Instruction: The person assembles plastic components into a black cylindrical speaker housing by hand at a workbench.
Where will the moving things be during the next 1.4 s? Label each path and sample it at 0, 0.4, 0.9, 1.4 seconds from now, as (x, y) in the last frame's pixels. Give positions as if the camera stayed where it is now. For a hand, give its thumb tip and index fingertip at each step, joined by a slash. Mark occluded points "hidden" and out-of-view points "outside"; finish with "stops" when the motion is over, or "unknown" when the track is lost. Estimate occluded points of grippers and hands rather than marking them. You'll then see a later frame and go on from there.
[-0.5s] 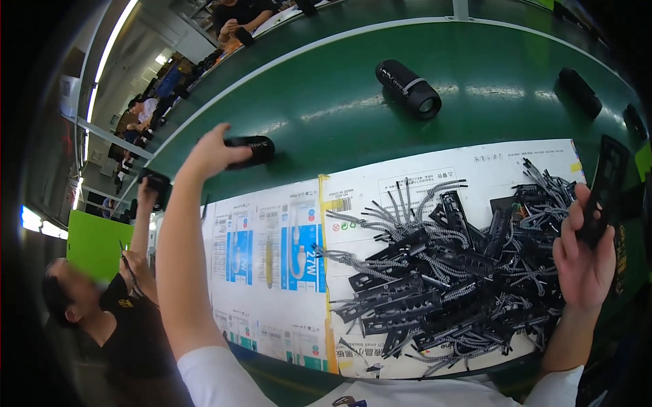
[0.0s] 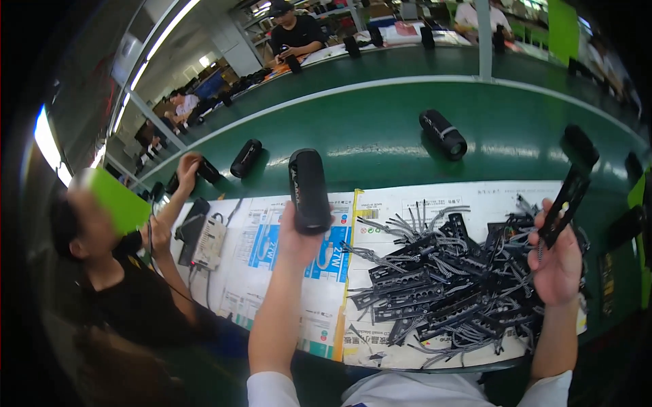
black cylindrical speaker housing: (310, 190) (331, 213) (320, 222) (322, 221)
black plastic strip with cord: (563, 207) (494, 219) (323, 213) (326, 212)
left hand: (288, 202)/(312, 191) (320, 216)/(329, 198) (303, 217)/(311, 203) (319, 215)/(315, 205)
right hand: (567, 230)/(546, 200) (508, 250)/(496, 224) (341, 237)/(333, 206) (342, 235)/(330, 207)

